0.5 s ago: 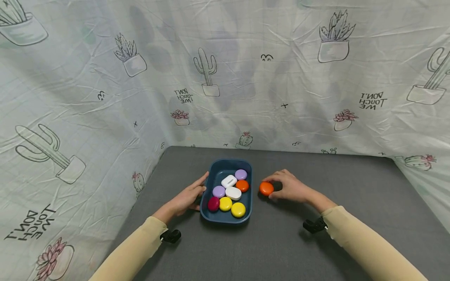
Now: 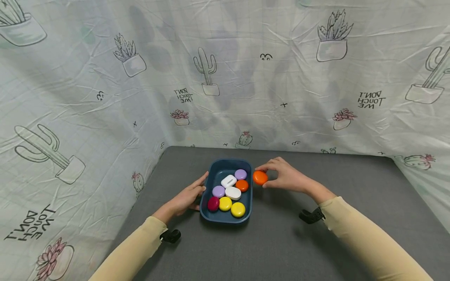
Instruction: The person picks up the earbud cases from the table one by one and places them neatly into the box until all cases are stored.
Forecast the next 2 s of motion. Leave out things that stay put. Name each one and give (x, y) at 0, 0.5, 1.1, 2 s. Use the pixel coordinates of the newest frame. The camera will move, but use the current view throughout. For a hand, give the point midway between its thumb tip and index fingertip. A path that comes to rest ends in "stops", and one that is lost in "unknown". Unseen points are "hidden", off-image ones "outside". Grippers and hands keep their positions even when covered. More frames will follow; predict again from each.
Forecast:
round orange earbud case: (260, 178) (244, 180) (232, 195) (228, 205)
right hand: (257, 180) (242, 183) (230, 197) (244, 186)

